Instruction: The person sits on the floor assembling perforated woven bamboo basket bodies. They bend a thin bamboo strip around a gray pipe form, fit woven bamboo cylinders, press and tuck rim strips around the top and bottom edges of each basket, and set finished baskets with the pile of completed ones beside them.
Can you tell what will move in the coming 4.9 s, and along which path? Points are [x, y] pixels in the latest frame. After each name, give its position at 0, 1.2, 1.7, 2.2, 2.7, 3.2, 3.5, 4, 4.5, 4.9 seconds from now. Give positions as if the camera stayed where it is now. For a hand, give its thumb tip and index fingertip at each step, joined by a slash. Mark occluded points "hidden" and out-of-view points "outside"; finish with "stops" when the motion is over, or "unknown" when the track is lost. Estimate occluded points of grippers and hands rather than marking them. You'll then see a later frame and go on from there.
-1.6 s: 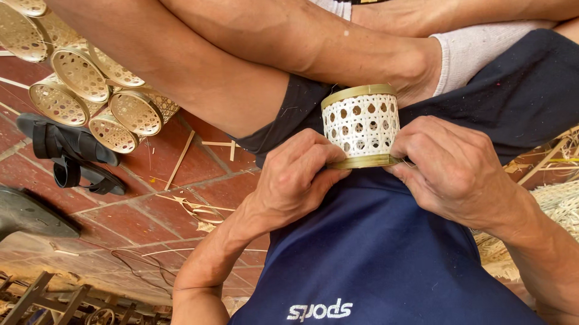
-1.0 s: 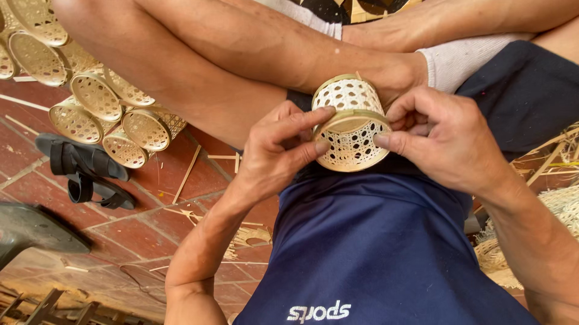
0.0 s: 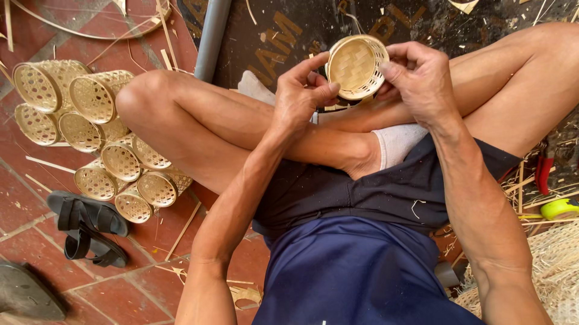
small woven bamboo basket: [357, 66] [4, 172] [52, 141] [48, 159] stops
left hand: [336, 86]/[328, 56] [1, 181]/outside [57, 152]/[48, 151] [89, 72]/[76, 56] [229, 6]/[215, 4] [235, 31]/outside [233, 25]/outside [242, 21]/outside [250, 13]/outside [222, 12]/outside
right hand: [381, 63]/[381, 57] [407, 20]/[410, 37] [403, 24]/[401, 17] [458, 35]/[458, 26] outside outside outside outside outside outside

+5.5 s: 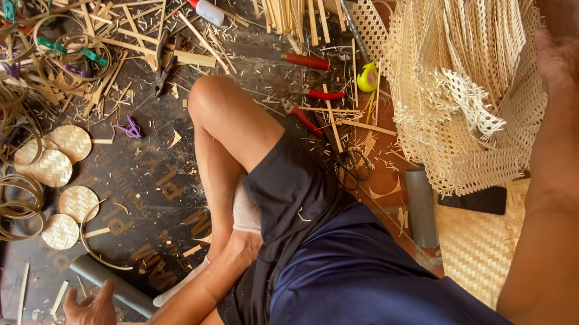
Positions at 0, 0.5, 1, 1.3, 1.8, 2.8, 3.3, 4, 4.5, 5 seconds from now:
perforated woven cane strip: hidden hidden [539, 17] outside [231, 99] [166, 167] [181, 166] [203, 179] stops
black metal scissors: [346, 160] [346, 160] [346, 160] [346, 160] [346, 160] [348, 155] [315, 156] [300, 150] stops
left hand: [100, 271]/[58, 277] [109, 258]/[64, 262] [110, 262]/[63, 263] [131, 243]/[79, 239] [155, 170]/[66, 199] [194, 163]/[204, 147] [216, 159]/[235, 154] [234, 171]/[254, 150] [237, 174]/[259, 153] [234, 176]/[258, 161]
right hand: [538, 39]/[526, 35] [542, 27]/[532, 31] [546, 16]/[544, 29] outside/[532, 11] [324, 84]/[325, 92] [354, 168]/[364, 156] [330, 188]/[320, 167] [325, 185]/[303, 166] [323, 189]/[294, 164] [324, 187]/[297, 162]

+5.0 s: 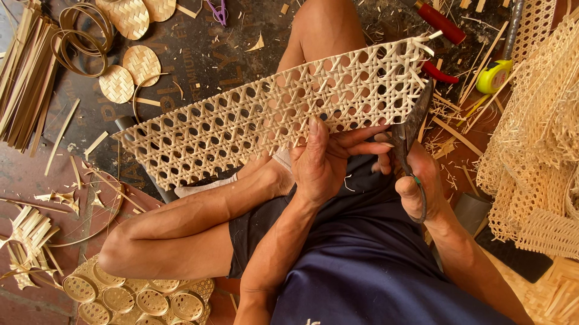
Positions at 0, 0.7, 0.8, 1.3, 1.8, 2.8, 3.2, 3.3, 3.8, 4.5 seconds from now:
perforated woven cane strip: [276, 110] [286, 128] [283, 127] [207, 105] [289, 143] [242, 146] [227, 152] [224, 152] [195, 171] [173, 141]
black metal scissors: [410, 137] [434, 109] [434, 108] [431, 111] [223, 158] stops
left hand: [312, 124]/[343, 119] [339, 136]/[362, 128] [340, 137]/[362, 130] [262, 101]/[275, 102] [239, 134]/[239, 115] [229, 158]/[217, 143] [221, 186]/[197, 154] [225, 193]/[181, 160] [208, 206]/[189, 195] [191, 173]/[177, 167]
right hand: [409, 185]/[378, 140] [418, 173]/[396, 155] [418, 172]/[398, 161] [430, 132]/[445, 130] [326, 157]/[322, 126] [247, 132]/[243, 119] [243, 146]/[247, 141] [233, 152]/[237, 146] [216, 175]/[209, 165] [206, 155]/[205, 155]

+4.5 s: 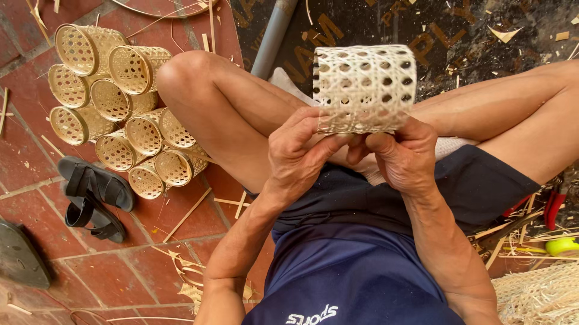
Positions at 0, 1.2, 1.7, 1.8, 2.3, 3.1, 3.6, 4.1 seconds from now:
perforated woven cane strip: [364, 88] [303, 87] [258, 97] [261, 100] [324, 57] [345, 119] [338, 124] [337, 123]
bamboo rim ring: hidden hidden hidden hidden outside [356, 115] [352, 117] [347, 120]
left hand: [344, 136]/[343, 119] [291, 85]/[286, 47] [249, 114]/[241, 53] [269, 128]/[243, 57] [347, 113]/[295, 9] [343, 142]/[322, 90] [342, 146]/[317, 92] [342, 150]/[322, 90]
right hand: [378, 138]/[365, 127] [310, 119]/[310, 127] outside outside outside [348, 154]/[342, 146] [349, 160]/[354, 150] [346, 168]/[354, 152]

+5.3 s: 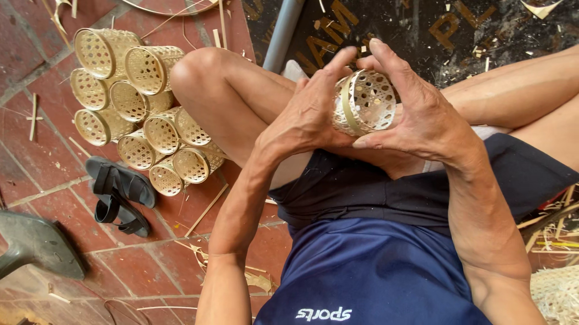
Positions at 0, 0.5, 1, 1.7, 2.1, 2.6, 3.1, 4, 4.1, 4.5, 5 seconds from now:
perforated woven cane strip: [364, 103] [370, 95] [365, 76] [360, 87] [369, 102] [363, 115] [376, 102] [371, 125] [368, 124] [371, 116] [384, 114]
bamboo rim ring: [366, 103] [369, 98] [360, 82] [357, 95] [363, 110] [357, 121] [367, 109] [361, 128] [358, 127] [358, 121] [373, 118]
bamboo rim ring: hidden hidden hidden [451, 50] [379, 94] [373, 108] [390, 94] [384, 122] [379, 122] [380, 114] [392, 112]
left hand: [352, 141]/[349, 56] [362, 141]/[354, 54] [359, 121]/[351, 38] [366, 129]/[342, 50] [369, 139]/[358, 72] [366, 146]/[352, 82] [374, 135]/[358, 67] [364, 157]/[364, 94] [363, 159]/[363, 96] [368, 151]/[361, 83] [375, 146]/[377, 78]
right hand: [358, 150]/[377, 42] [367, 126]/[375, 55] outside [517, 18]/[489, 22] [401, 74]/[394, 66] [391, 88]/[390, 81] [399, 79]/[392, 69] [404, 110]/[399, 106] [404, 107]/[397, 105] [388, 138]/[391, 81] [381, 140]/[390, 66]

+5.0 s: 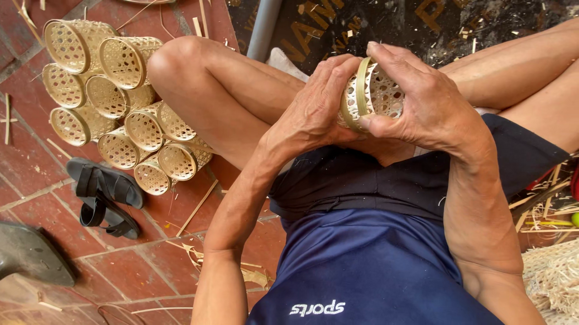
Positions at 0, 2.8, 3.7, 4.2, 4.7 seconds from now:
perforated woven cane strip: [371, 95] [403, 42] [404, 45] [408, 40] [409, 39]
left hand: [363, 129]/[361, 57] [391, 15]/[387, 9] [384, 39]/outside [385, 38]/[376, 25] [385, 37]/[385, 33]

